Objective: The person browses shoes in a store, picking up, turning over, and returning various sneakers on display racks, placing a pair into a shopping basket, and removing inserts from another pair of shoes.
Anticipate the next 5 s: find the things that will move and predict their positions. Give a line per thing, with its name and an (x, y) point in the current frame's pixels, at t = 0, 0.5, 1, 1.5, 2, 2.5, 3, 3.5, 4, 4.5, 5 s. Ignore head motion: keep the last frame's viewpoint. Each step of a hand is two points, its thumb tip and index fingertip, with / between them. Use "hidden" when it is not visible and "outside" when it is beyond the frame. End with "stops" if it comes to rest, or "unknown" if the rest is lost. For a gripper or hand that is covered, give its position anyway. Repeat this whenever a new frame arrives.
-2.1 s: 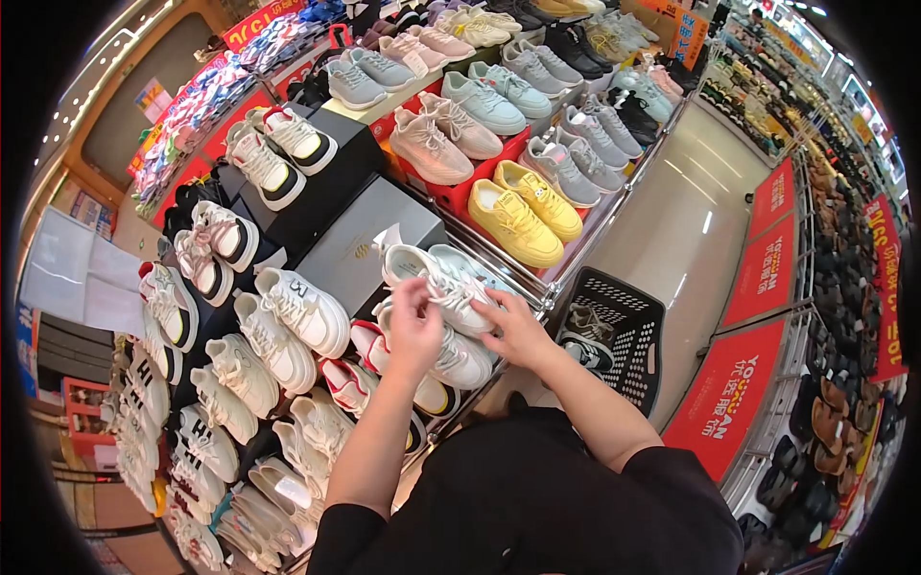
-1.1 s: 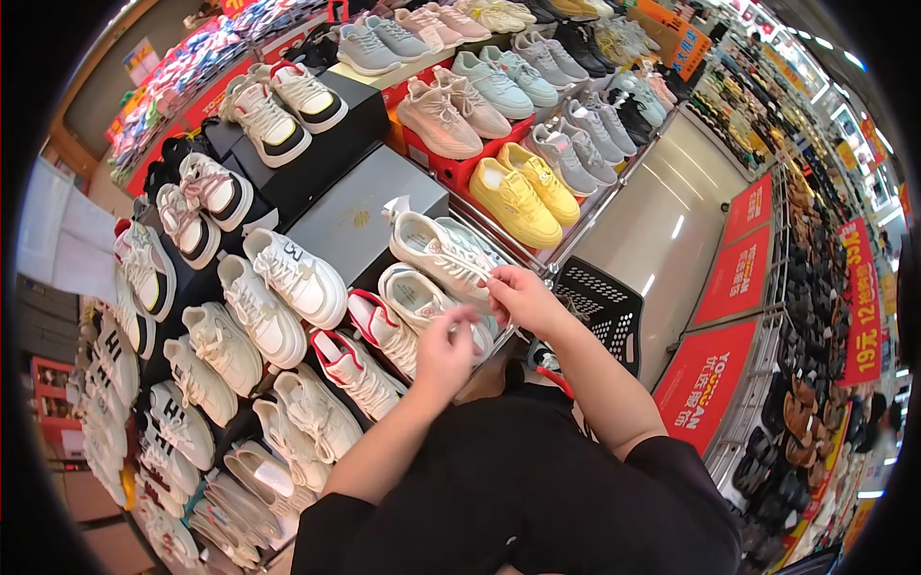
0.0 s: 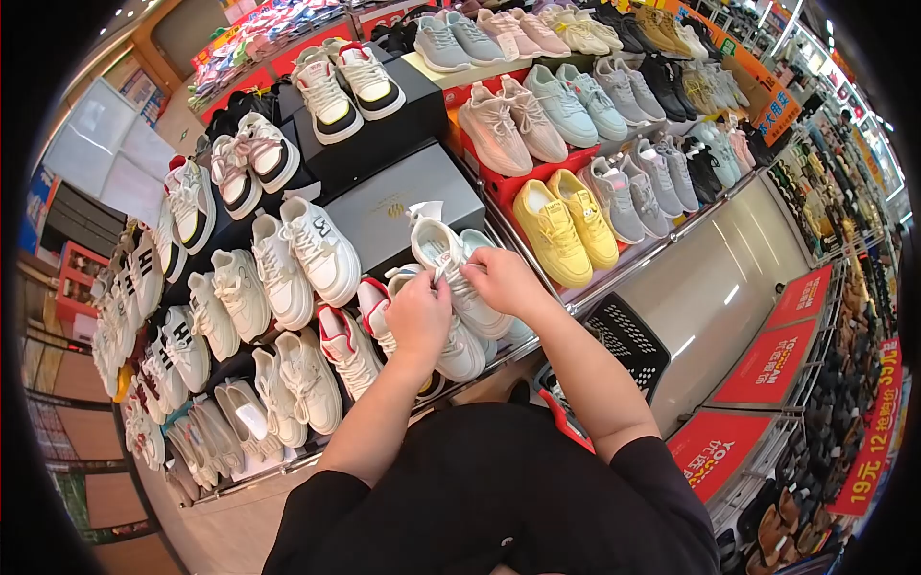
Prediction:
left hand: (443, 279)/(434, 280) (443, 284)/(437, 276) (439, 272)/(436, 274) (445, 278)/(441, 277) (442, 278)/(439, 267) (447, 274)/(441, 265) (443, 275)/(437, 270) (446, 270)/(448, 272) (452, 281)/(454, 278) stops
right hand: (465, 272)/(473, 272) (451, 253)/(454, 258) (474, 261)/(473, 258) (474, 271)/(473, 265) (444, 259)/(437, 253) (454, 259)/(454, 238) (467, 254)/(469, 241) (459, 279)/(461, 271) (461, 282)/(467, 273) (468, 286)/(474, 278) (468, 284)/(476, 277)

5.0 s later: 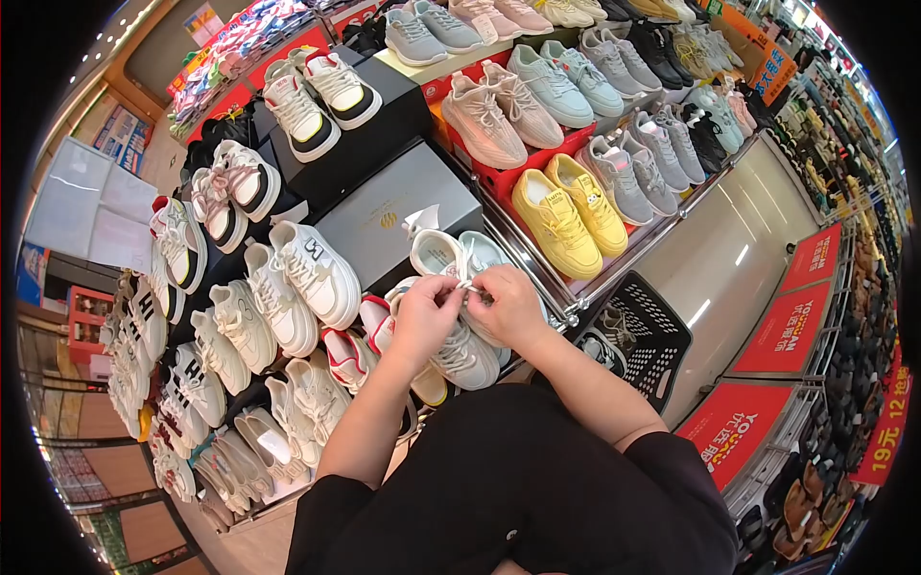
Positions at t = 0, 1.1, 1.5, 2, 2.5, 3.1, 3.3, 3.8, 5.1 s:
white sneaker with paper tag: (453, 276) (475, 299) (481, 303) (477, 297) (477, 298) (482, 304) (482, 302) (484, 303) (473, 300)
left hand: (461, 295)/(458, 282) (483, 306)/(492, 291) (480, 308)/(484, 297) (471, 310)/(487, 282) (479, 310)/(494, 280) (478, 307)/(495, 287) (481, 307)/(493, 285) (476, 307)/(478, 298) (470, 286)/(471, 282)
right hand: (472, 296)/(480, 288) (493, 302)/(497, 301) (503, 304)/(503, 307) (479, 312)/(491, 292) (492, 305)/(498, 297) (501, 313)/(508, 305) (502, 307)/(507, 301) (504, 315)/(507, 309) (487, 316)/(491, 310)

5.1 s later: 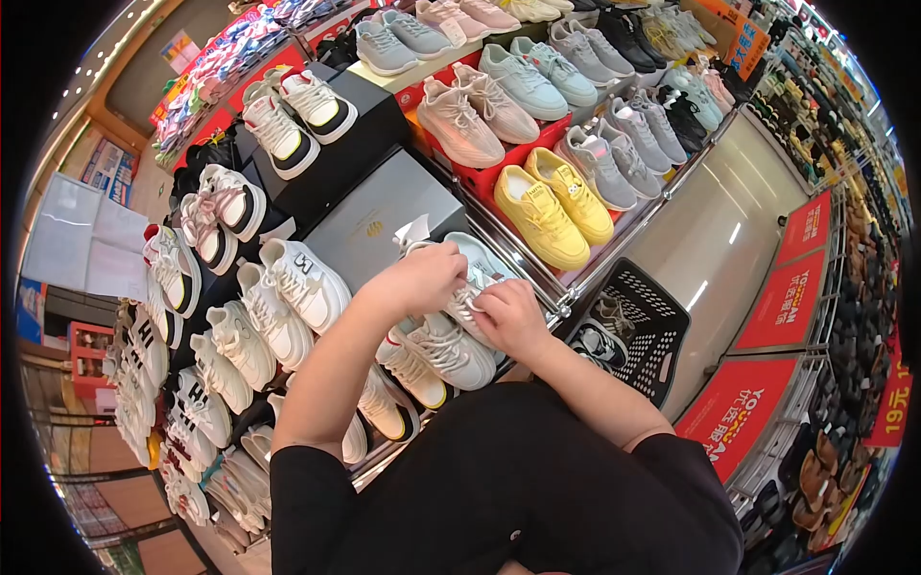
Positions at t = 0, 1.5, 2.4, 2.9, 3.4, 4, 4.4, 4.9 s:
white sneaker: (449, 349) (449, 349) (449, 349) (406, 354) (414, 355) (415, 358) stops
left hand: (456, 285)/(457, 281) (468, 307)/(469, 293) (414, 355)/(413, 351) (427, 361)/(449, 365) (442, 364)/(451, 365) (441, 372)/(439, 369) (439, 374)/(430, 371) (431, 373)/(422, 367)
right hand: (476, 313)/(479, 307) (489, 303)/(490, 300) (468, 349)/(461, 320) (441, 378)/(452, 369) (456, 386)/(464, 380) (444, 357)/(444, 348) (435, 353)/(436, 349) (433, 362)/(430, 360)

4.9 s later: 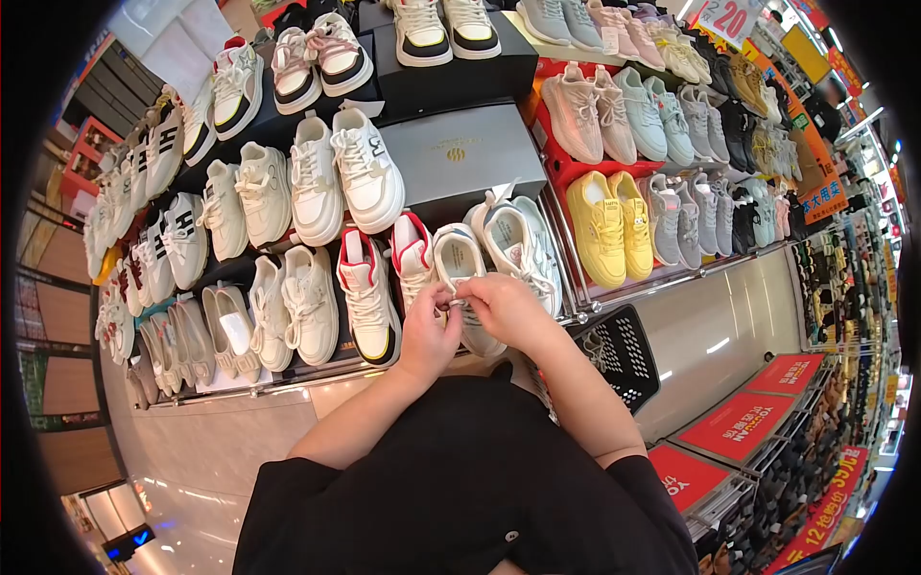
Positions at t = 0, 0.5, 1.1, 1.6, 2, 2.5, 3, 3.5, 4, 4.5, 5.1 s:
left hand: (456, 308)/(449, 298) (458, 311)/(455, 303) (462, 318)/(465, 315) (466, 318)/(470, 317) (467, 318)/(463, 312) (479, 318)/(487, 327) (481, 309)/(489, 318) (477, 320)/(486, 324) stops
right hand: (468, 297)/(465, 294) (476, 296)/(481, 284) (476, 316)/(481, 309) (478, 320)/(482, 311) (481, 323)/(487, 318) (480, 324)/(483, 321) (485, 333)/(492, 325) (482, 328)/(489, 329) (478, 332)/(486, 335) (480, 340)/(490, 346) (485, 337)/(489, 342)

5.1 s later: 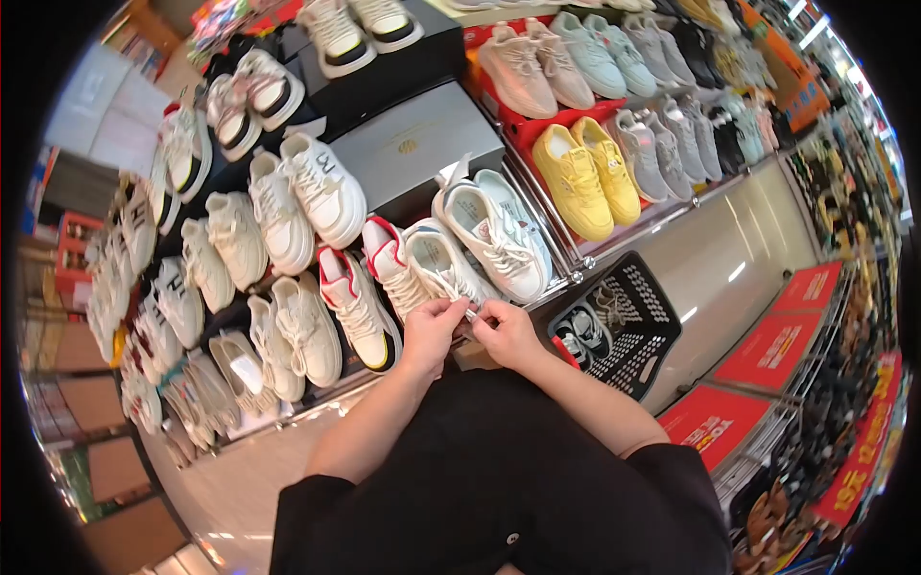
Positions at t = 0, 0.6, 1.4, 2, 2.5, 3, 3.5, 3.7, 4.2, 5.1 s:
white sneaker with paper tag: (492, 243) (492, 243) (507, 237) (510, 261) (624, 316) (619, 356) (582, 348) (384, 447) stops
white sneaker: (448, 272) (459, 268) (490, 286) (504, 321) (639, 400) (595, 382) (573, 371) (581, 368) (561, 393) hidden
black shopping basket with red handle: (614, 325) (614, 325) (614, 325) (614, 325) (619, 343) (613, 365) (619, 360) (620, 355) (597, 372) (519, 424)
left hand: (462, 300)/(467, 310) (458, 292)/(463, 303) (473, 284)/(471, 221) (471, 278)/(472, 258) (600, 347)/(601, 326) (587, 357)/(585, 348) (555, 356)/(546, 343) (562, 364)/(556, 355) (491, 399)/(491, 389) (364, 477)/(365, 466)
right hand: (474, 322)/(481, 325) (472, 322)/(479, 326) (519, 296)/(544, 259) (585, 399)/(608, 387) (588, 430)/(601, 422) (568, 465)/(578, 457) (566, 463)/(577, 450) (568, 459)/(580, 449) (570, 454)/(577, 443) (534, 435)/(542, 427)

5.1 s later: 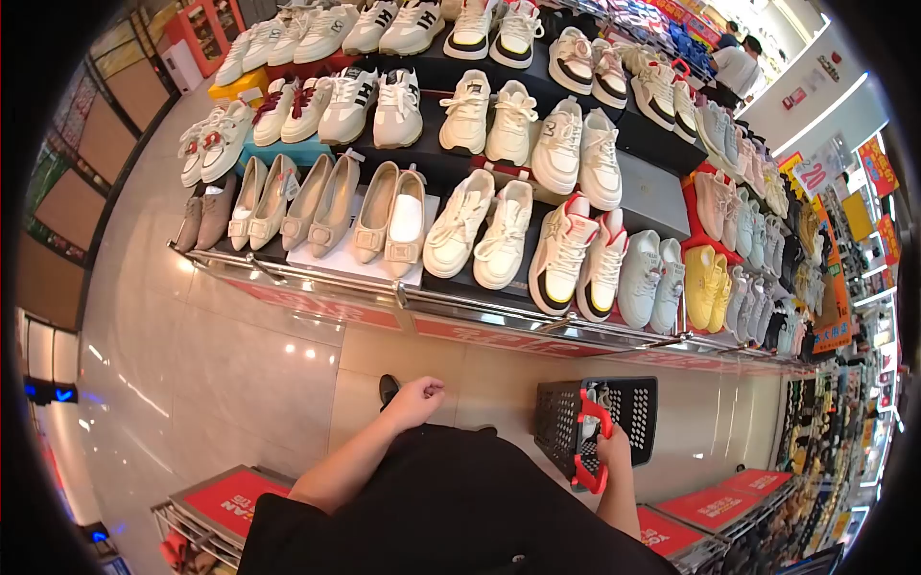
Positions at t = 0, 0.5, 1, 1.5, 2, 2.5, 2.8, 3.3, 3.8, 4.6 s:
black shopping basket with red handle: (594, 421) (535, 401) (544, 359) stops
pair of cream sneakers with black heels: (479, 230) (479, 230) (479, 230) (481, 226) (479, 237) (455, 211) (419, 196) (398, 198) (439, 232) (475, 275)
left hand: (442, 395)/(441, 386) (374, 340)/(378, 335) (358, 322)/(360, 317) (372, 295)/(376, 289) (367, 273)/(374, 269) (383, 227)/(404, 194) (366, 193)/(427, 191) (338, 198)/(395, 196) (382, 193)/(383, 150) (452, 266)/(455, 265)
right hand: (600, 436)/(606, 433) (554, 449)/(561, 446) (517, 405)/(533, 412) (472, 208)/(495, 185) (472, 214)/(489, 219) (442, 244)/(453, 239) (380, 234)/(392, 226) (367, 223)/(385, 175) (425, 244)/(435, 232) (464, 269)/(468, 255)

